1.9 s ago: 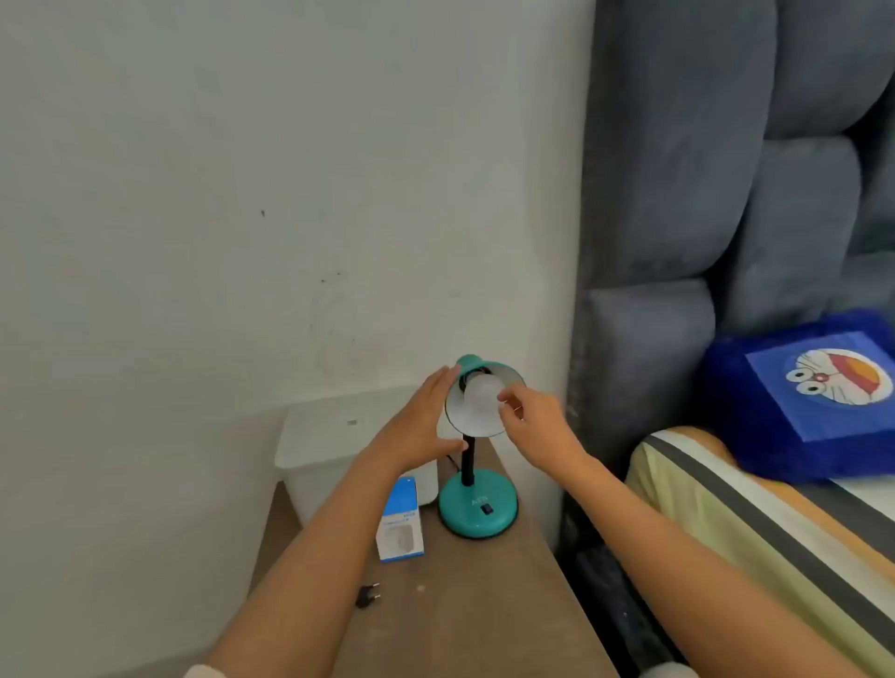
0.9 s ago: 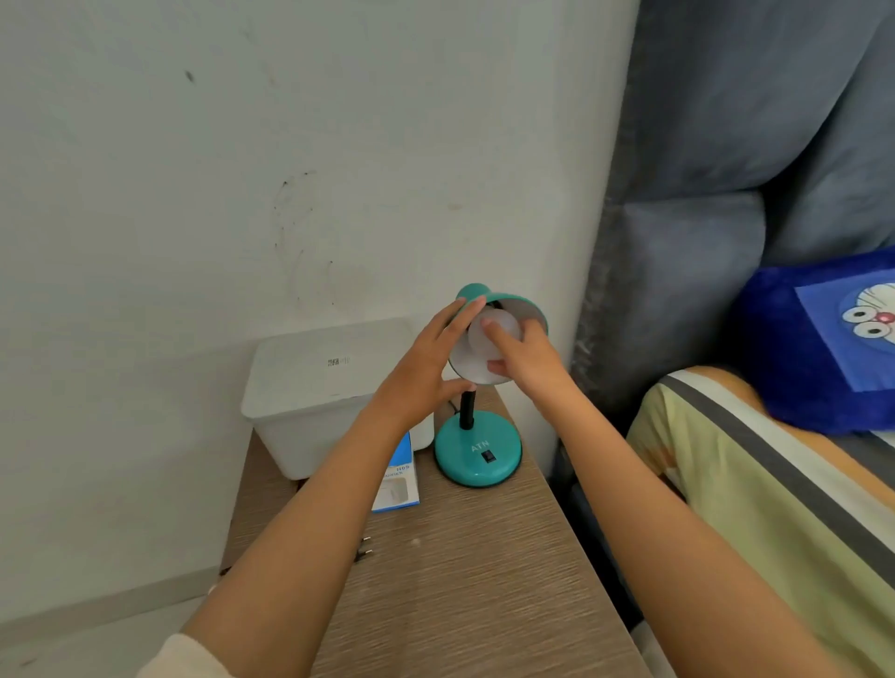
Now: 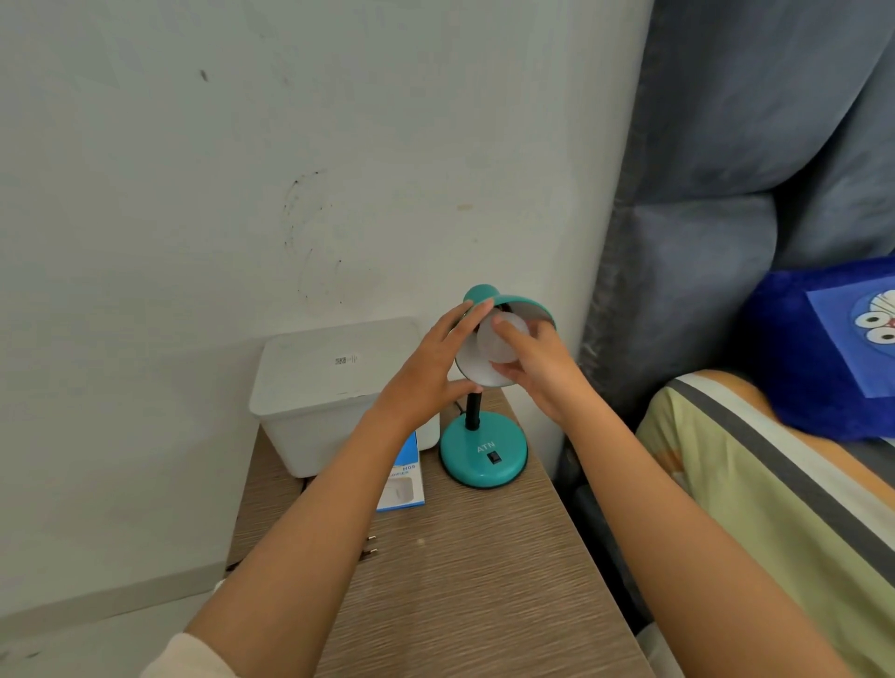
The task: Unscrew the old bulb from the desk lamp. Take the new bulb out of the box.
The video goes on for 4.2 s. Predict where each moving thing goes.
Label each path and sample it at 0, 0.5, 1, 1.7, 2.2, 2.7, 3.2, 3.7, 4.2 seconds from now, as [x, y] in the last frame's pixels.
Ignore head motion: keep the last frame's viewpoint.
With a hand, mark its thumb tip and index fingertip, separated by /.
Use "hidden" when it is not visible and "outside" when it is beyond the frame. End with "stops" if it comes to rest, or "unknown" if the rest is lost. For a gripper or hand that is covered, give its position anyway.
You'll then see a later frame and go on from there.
white light bulb (old): [501, 337] [500, 336] [502, 336] [507, 341] [503, 333] [512, 347] [490, 483] [450, 488] [444, 489]
left hand: [488, 381]/[487, 298] [487, 379]/[488, 296] [486, 380]/[489, 297] [491, 383]/[492, 301] [487, 381]/[487, 300] [485, 378]/[493, 296] [424, 421]/[395, 377] [423, 475]/[376, 430] [418, 479]/[372, 436]
right hand: [491, 318]/[507, 311] [494, 315]/[499, 315] [496, 311]/[504, 314] [502, 310]/[509, 317] [479, 332]/[511, 321] [488, 352]/[517, 330] [465, 493]/[488, 457] [435, 499]/[464, 472] [430, 501]/[460, 476]

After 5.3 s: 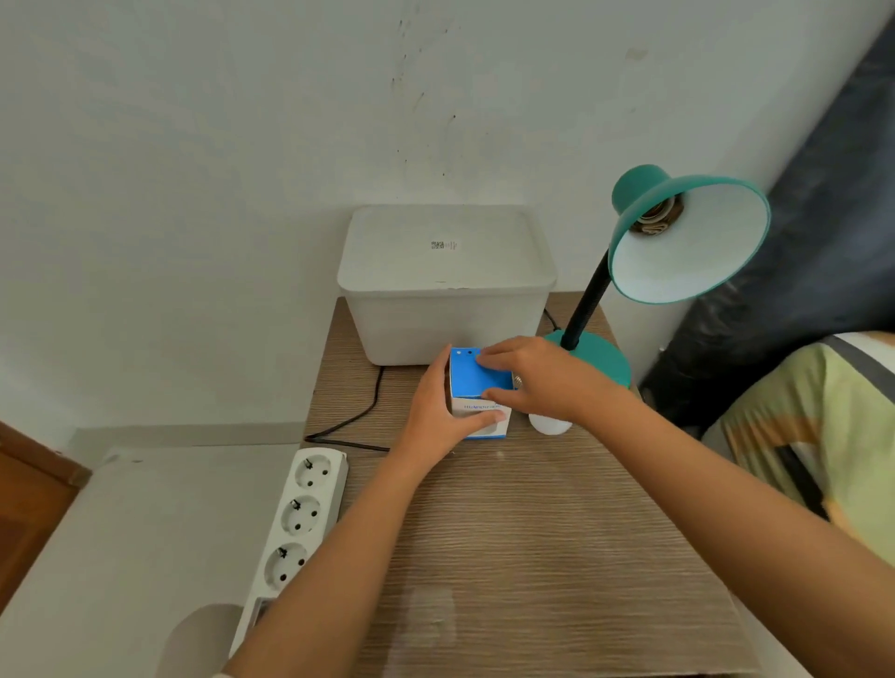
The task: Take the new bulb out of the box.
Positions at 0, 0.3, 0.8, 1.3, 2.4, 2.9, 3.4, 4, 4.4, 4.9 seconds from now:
white light bulb (new): hidden [477, 391] [477, 391] [475, 396] [487, 392] [507, 388] [549, 361] [541, 369] [531, 383] [536, 385]
blue and white bulb carton: [481, 391] [481, 396] [478, 407] [477, 418] [482, 420] stops
left hand: [502, 414]/[464, 349] [502, 417]/[469, 355] [501, 426]/[447, 344] [502, 427]/[445, 342] [505, 431]/[449, 345] [505, 431]/[450, 346] [504, 433]/[453, 345] [501, 436]/[450, 358] stops
right hand: [482, 386]/[478, 358] [490, 348]/[484, 345] [512, 315]/[514, 306] [465, 405]/[465, 389] [465, 408]/[465, 366] [483, 396]/[495, 368] [526, 351]/[536, 349] [513, 368]/[528, 354] [510, 382]/[529, 359] [518, 379]/[531, 365]

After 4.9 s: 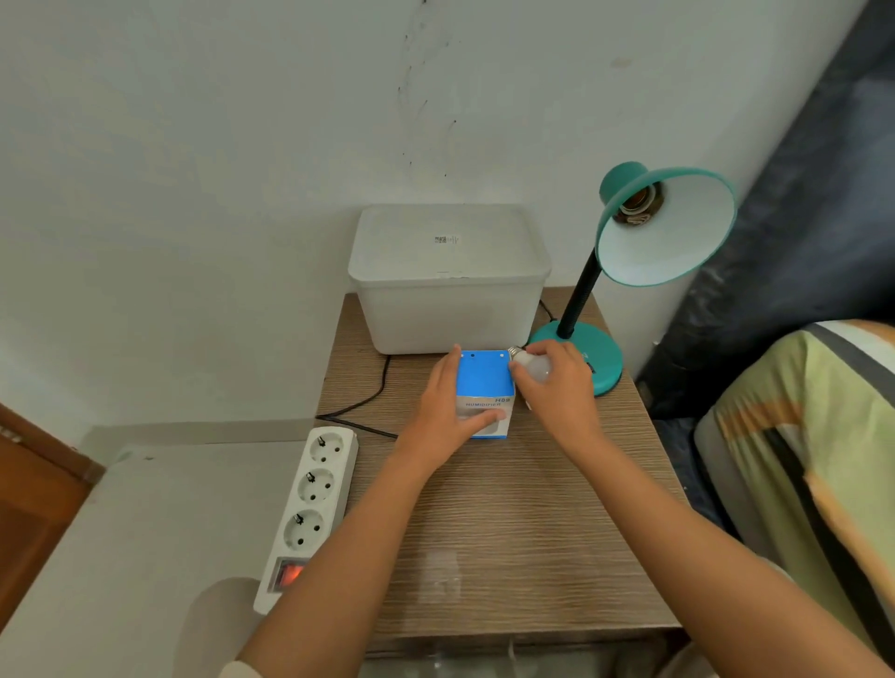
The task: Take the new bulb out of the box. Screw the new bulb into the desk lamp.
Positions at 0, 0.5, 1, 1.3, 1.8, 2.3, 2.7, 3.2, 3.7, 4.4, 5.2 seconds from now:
white light bulb (new): [533, 365] [610, 357] [678, 221] [666, 220] [659, 224] [657, 228] [654, 226] [662, 218] [657, 219] stops
left hand: [502, 410]/[456, 344] [545, 375]/[494, 295] [635, 296]/[655, 157] [631, 283]/[656, 162] [631, 290]/[653, 169] [633, 290]/[652, 169] [630, 289]/[650, 171] [625, 289]/[641, 174] stops
right hand: [516, 360]/[527, 347] [589, 338]/[602, 330] [660, 215]/[692, 178] [649, 213]/[683, 182] [650, 206]/[658, 215] [656, 203]/[662, 218] [648, 206]/[676, 212] [664, 198]/[687, 187] [646, 204]/[644, 225] [663, 196]/[651, 209] [643, 210]/[658, 216]

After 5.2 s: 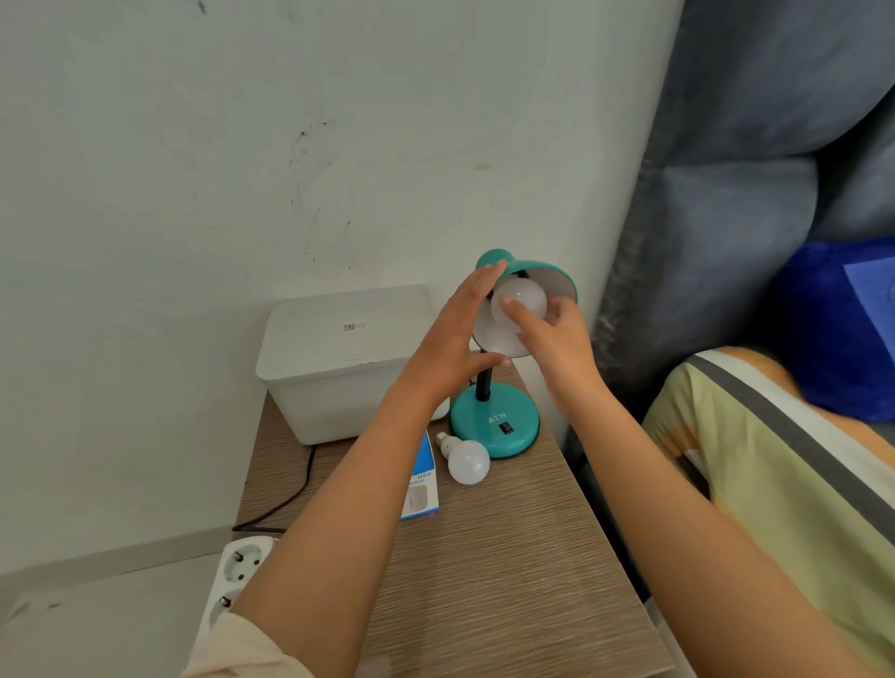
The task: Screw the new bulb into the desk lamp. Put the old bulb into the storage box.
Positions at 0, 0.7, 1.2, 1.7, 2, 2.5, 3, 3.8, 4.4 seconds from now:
white storage box lid: [351, 330] [351, 330] [351, 330] [351, 330] [351, 330] [351, 330] [354, 326] [352, 319] [318, 331]
left hand: [508, 361]/[499, 266] [511, 359]/[499, 265] [511, 358]/[501, 263] [511, 358]/[503, 258] [490, 360]/[487, 264] [366, 364]/[338, 332] [322, 374]/[271, 337] [313, 357]/[283, 323] [269, 397]/[222, 338]
right hand: [504, 293]/[524, 293] [494, 303]/[533, 273] [507, 287]/[536, 279] [511, 291]/[529, 294] [520, 333]/[537, 336] [418, 389]/[435, 384] [386, 356]/[437, 322] [389, 344]/[438, 301] [373, 375]/[414, 311]

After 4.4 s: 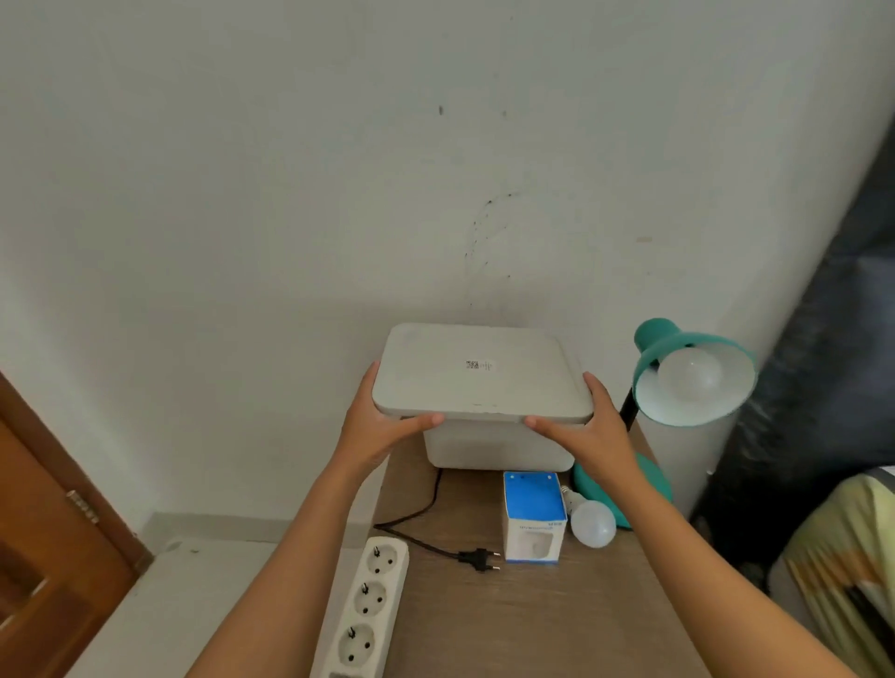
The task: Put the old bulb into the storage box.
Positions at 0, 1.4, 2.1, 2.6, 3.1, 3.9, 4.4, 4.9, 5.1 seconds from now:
white light bulb (old): [589, 520] [589, 520] [589, 520] [585, 514] [594, 486] [505, 378] [523, 368] stops
white storage box lid: [481, 369] [537, 664] stops
left hand: [443, 419]/[408, 362] outside [483, 583]/[431, 503] [487, 404]/[422, 358] [486, 401]/[422, 364] [483, 401]/[430, 364] [483, 400]/[422, 363] [478, 402]/[426, 366] [465, 403]/[427, 374]
right hand: [531, 418]/[572, 365] outside [617, 615]/[643, 560] [572, 515]/[590, 478] [582, 491]/[598, 465] [500, 391]/[505, 363] [529, 371]/[532, 351] [530, 370]/[539, 348] [540, 386]/[553, 364]

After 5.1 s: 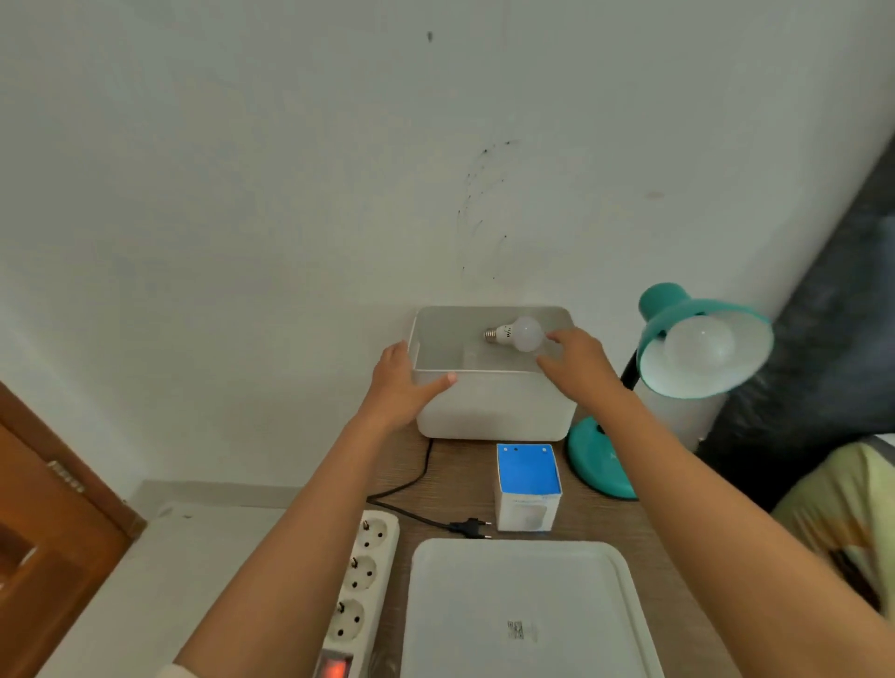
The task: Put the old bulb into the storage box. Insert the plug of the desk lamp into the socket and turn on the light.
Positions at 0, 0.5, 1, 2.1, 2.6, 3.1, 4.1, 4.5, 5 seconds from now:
white storage box lid: [526, 629] [528, 626] [530, 642] [492, 353] [494, 336] stops
black lamp plug with cord: [470, 527] [470, 527] [470, 527] [470, 527] [470, 527] [470, 527] [465, 528] [457, 528] [384, 510]
left hand: [457, 375]/[416, 343] [482, 628]/[424, 569] [484, 675]/[413, 612] [444, 359]/[415, 342] [451, 334]/[429, 327] [451, 334]/[420, 318] [393, 570]/[365, 537] [386, 573]/[360, 540] [385, 575]/[366, 540]
right hand: [537, 355]/[550, 332] [625, 631]/[638, 598] outside/[656, 637] [562, 363]/[570, 352] [560, 339]/[568, 334] [559, 342]/[564, 346] [452, 529]/[450, 499] [449, 528]/[444, 519] [379, 506]/[383, 494]

